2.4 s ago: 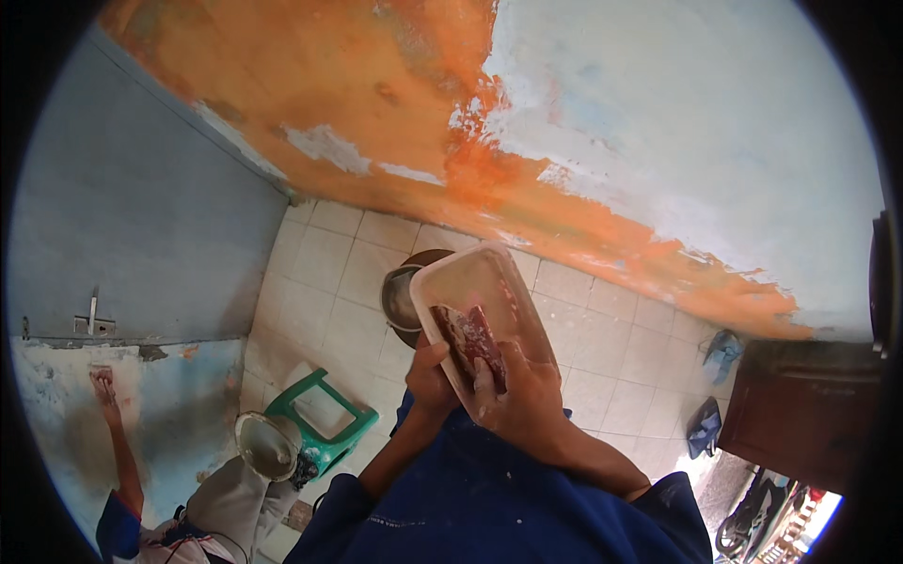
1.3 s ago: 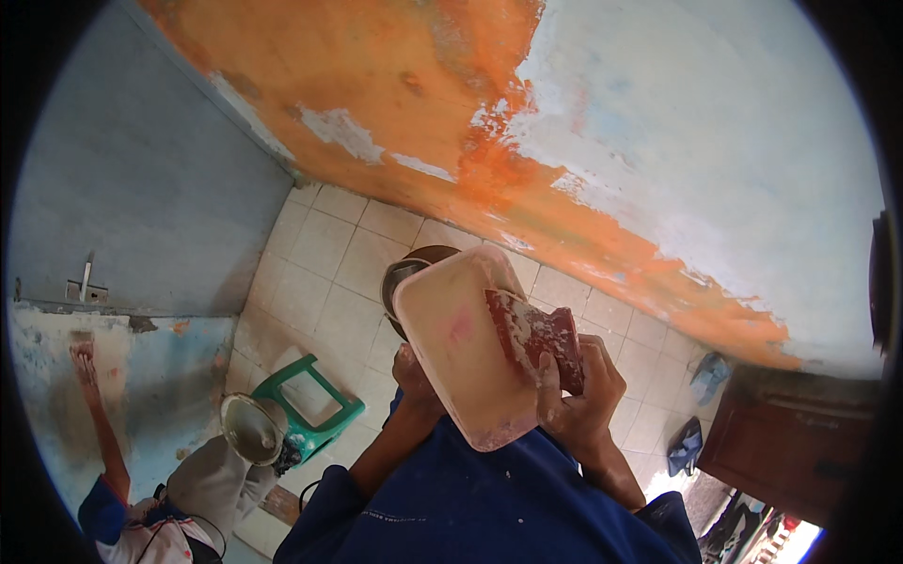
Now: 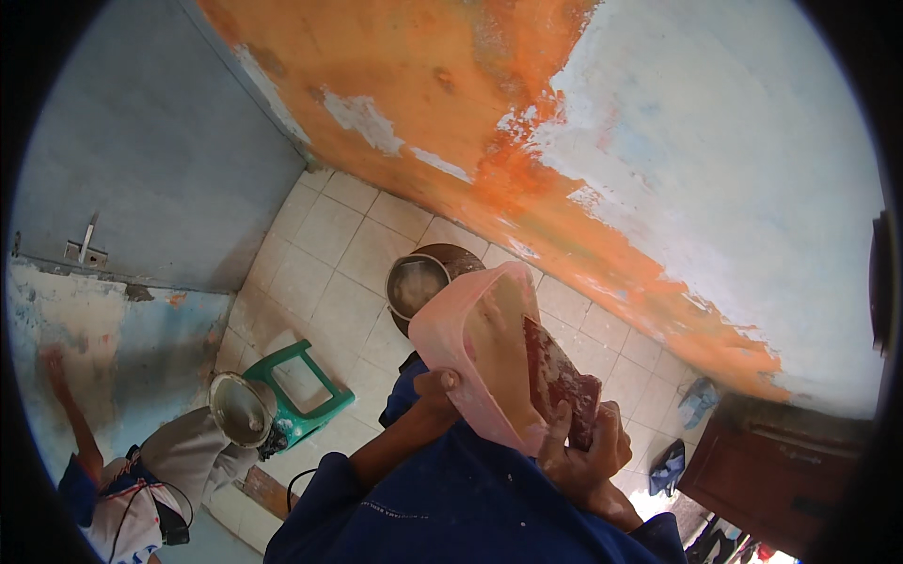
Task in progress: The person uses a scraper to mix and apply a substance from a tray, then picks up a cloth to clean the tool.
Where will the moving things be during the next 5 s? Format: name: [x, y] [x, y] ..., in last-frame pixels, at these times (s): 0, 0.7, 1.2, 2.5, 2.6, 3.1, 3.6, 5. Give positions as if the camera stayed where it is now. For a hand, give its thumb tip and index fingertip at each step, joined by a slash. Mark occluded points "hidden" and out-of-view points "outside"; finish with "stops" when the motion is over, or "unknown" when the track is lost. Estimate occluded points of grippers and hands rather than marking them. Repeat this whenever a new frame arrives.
dark red putty scraper: [560, 379] [569, 372] [542, 357] [544, 367] [539, 367] [517, 384] [524, 351] [508, 344]
left hand: [452, 367]/[477, 340] [470, 376]/[483, 379] [459, 364]/[476, 363] [443, 336]/[474, 325] [438, 337]/[470, 325] [422, 326]/[460, 309] [421, 309]/[466, 291] [413, 308]/[469, 288]
right hand: [561, 407]/[578, 409] [571, 403]/[586, 405] [547, 390]/[563, 378] [551, 408]/[564, 394] [542, 405]/[557, 388] [541, 404]/[552, 403] [539, 374]/[557, 372] [515, 364]/[535, 368]

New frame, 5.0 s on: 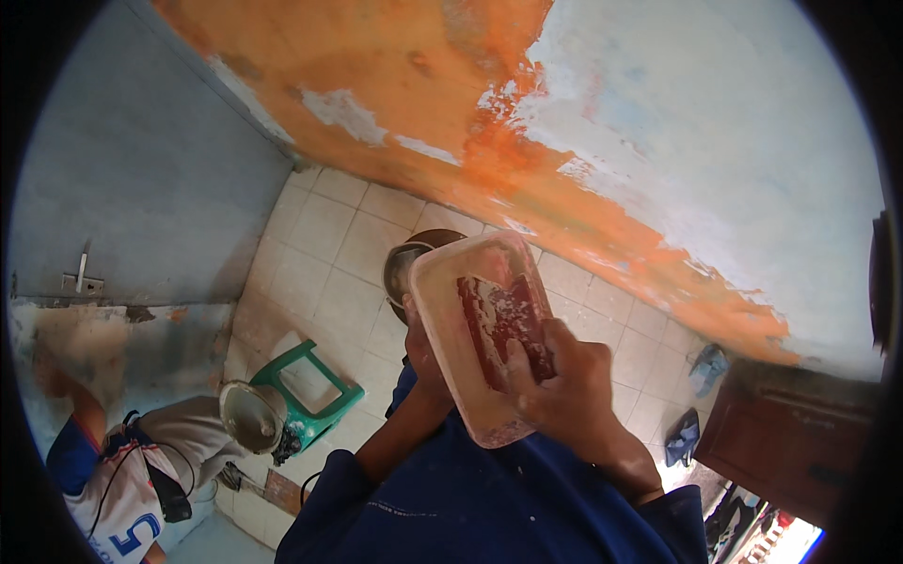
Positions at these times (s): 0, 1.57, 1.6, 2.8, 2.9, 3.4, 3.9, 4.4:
dark red putty scraper: [505, 329] [502, 352] [487, 359] [488, 343] [475, 350] [519, 326] [499, 348] [522, 323]
left hand: [407, 299]/[461, 274] [406, 303]/[454, 274] [407, 303]/[455, 274] [404, 299]/[453, 269] [407, 296]/[457, 268] [402, 296]/[450, 264] [415, 299]/[449, 264] [427, 296]/[461, 269]
right hand: [514, 349]/[535, 352] [510, 373]/[529, 370] [503, 378]/[522, 374] [495, 363]/[515, 354] [488, 369]/[504, 359] [526, 358]/[545, 337] [509, 376]/[521, 368] [526, 347]/[549, 345]

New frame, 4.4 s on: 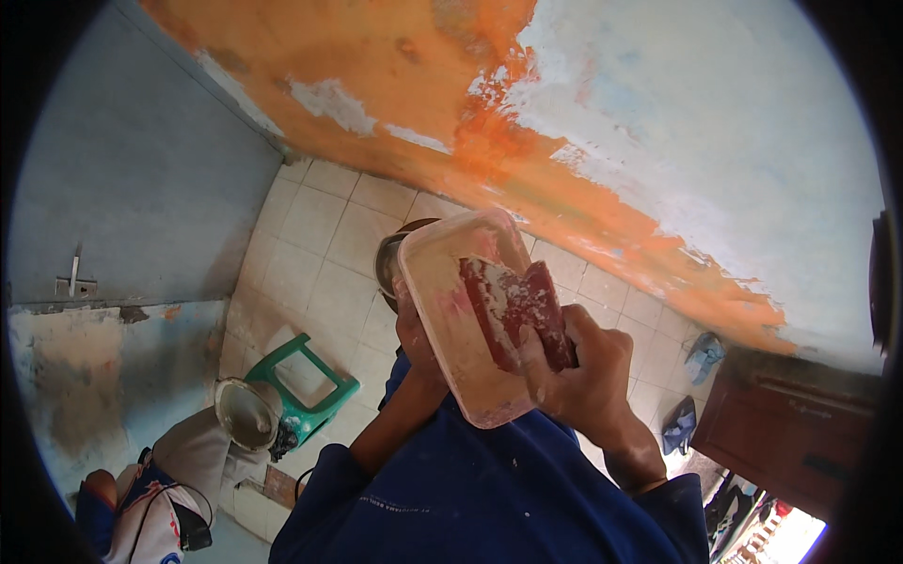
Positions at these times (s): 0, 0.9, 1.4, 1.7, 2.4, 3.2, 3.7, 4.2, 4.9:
pink rectangular plastic tray: [476, 314] [469, 318] [472, 316] [473, 316] [478, 317] [472, 322] [475, 330] stops
dark red putty scraper: [516, 312] [506, 305] [468, 332] [476, 329] [487, 336] [483, 322] [486, 337] [515, 333] [485, 341]
left hand: [418, 284]/[453, 256] [392, 285]/[442, 254] [397, 287]/[441, 255] [394, 292]/[436, 258] [387, 289]/[438, 251] [399, 289]/[451, 257] [398, 295]/[450, 263] [405, 287]/[462, 260] [401, 295]/[454, 268]
right hand: [521, 336]/[545, 334] [508, 331]/[529, 322] [483, 352]/[506, 348] [481, 352]/[504, 337] [500, 368]/[509, 360] [493, 350]/[510, 337] [495, 360]/[514, 349] [522, 355]/[547, 360] [493, 366]/[515, 357]

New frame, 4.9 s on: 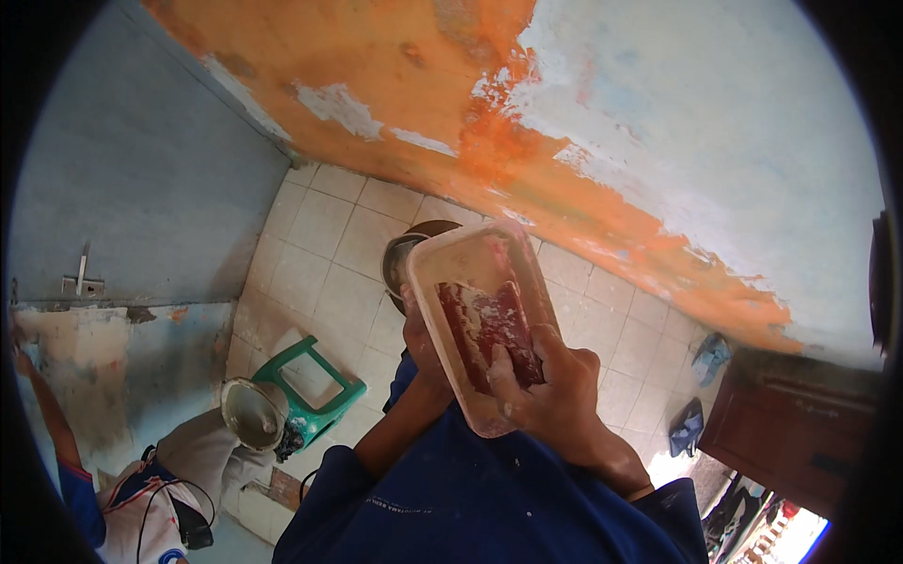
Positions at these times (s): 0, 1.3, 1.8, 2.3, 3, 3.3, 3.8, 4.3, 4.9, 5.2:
dark red putty scraper: [488, 331] [513, 302] [480, 342] [517, 310] [498, 317] [470, 333] [473, 317] [501, 303] [504, 321] [478, 339]
right hand: [496, 355]/[518, 347] [518, 329]/[541, 318] [495, 373]/[499, 364] [524, 342]/[535, 336] [498, 342]/[527, 345] [473, 357]/[497, 350] [479, 350]/[500, 344] [503, 329]/[530, 332] [505, 345]/[522, 340] [490, 364]/[510, 361]

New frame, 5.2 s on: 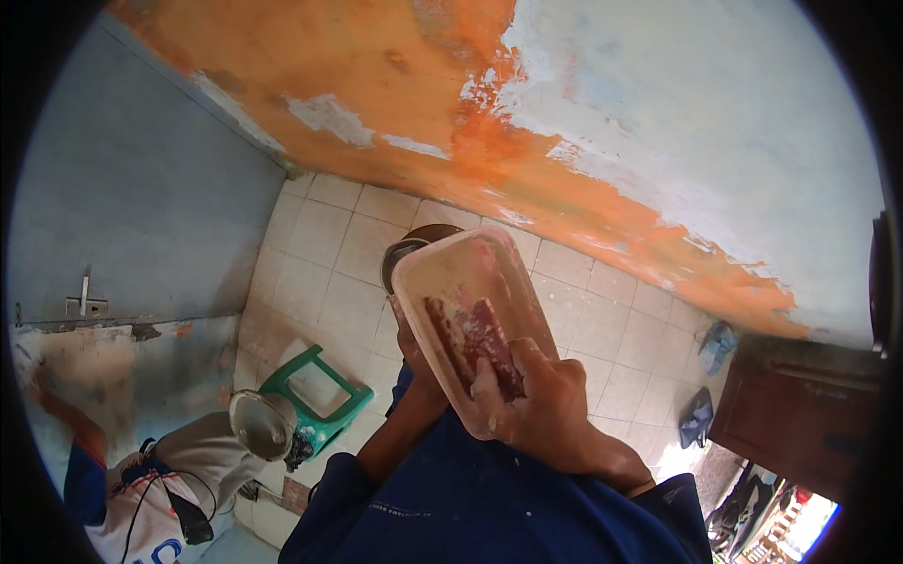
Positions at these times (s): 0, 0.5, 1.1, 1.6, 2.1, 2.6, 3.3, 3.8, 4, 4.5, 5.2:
dark red putty scraper: [473, 344] [467, 354] [455, 360] [458, 355] [470, 355] [478, 341] [451, 369] [449, 355] [513, 342] [513, 299] [510, 300]
right hand: [486, 368]/[505, 365] [483, 375]/[503, 371] [462, 388]/[481, 384] [471, 387]/[488, 379] [481, 380]/[501, 378] [491, 366]/[512, 359] [476, 398]/[480, 385] [475, 402]/[469, 378] [519, 374]/[534, 366] [523, 328]/[540, 325] [518, 330]/[539, 325]

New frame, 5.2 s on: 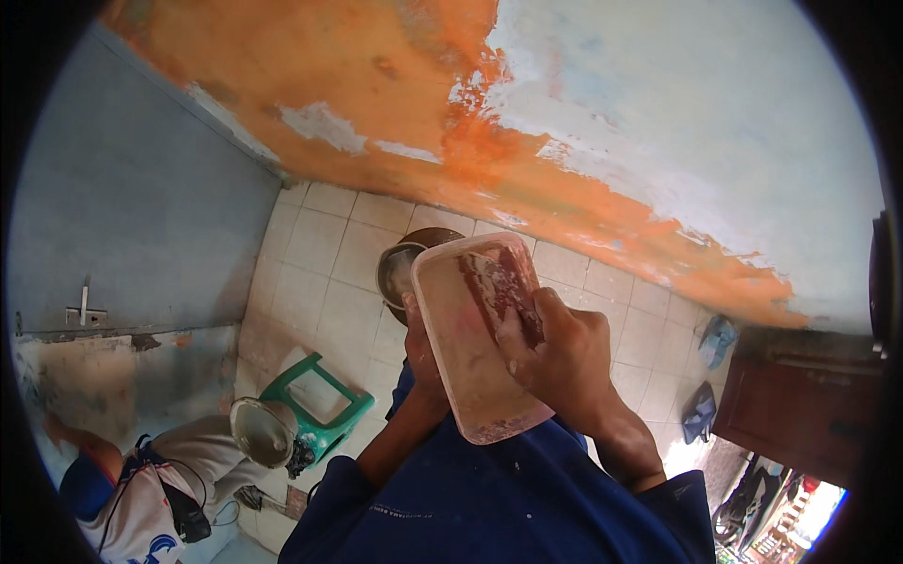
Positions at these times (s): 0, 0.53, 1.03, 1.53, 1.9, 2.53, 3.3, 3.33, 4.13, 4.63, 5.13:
dark red putty scraper: [501, 293] [471, 326] [503, 338] [475, 320] [469, 342] [484, 318] [476, 320] [473, 323] [472, 334] [466, 310] [452, 315]
right hand: [509, 322]/[531, 317] [480, 351]/[498, 345] [506, 364]/[525, 363] [483, 342]/[505, 343] [478, 365]/[500, 364] [491, 345]/[515, 340] [483, 349]/[503, 340] [483, 351]/[502, 342] [481, 363]/[503, 352] [472, 340]/[495, 335] [457, 339]/[484, 337]

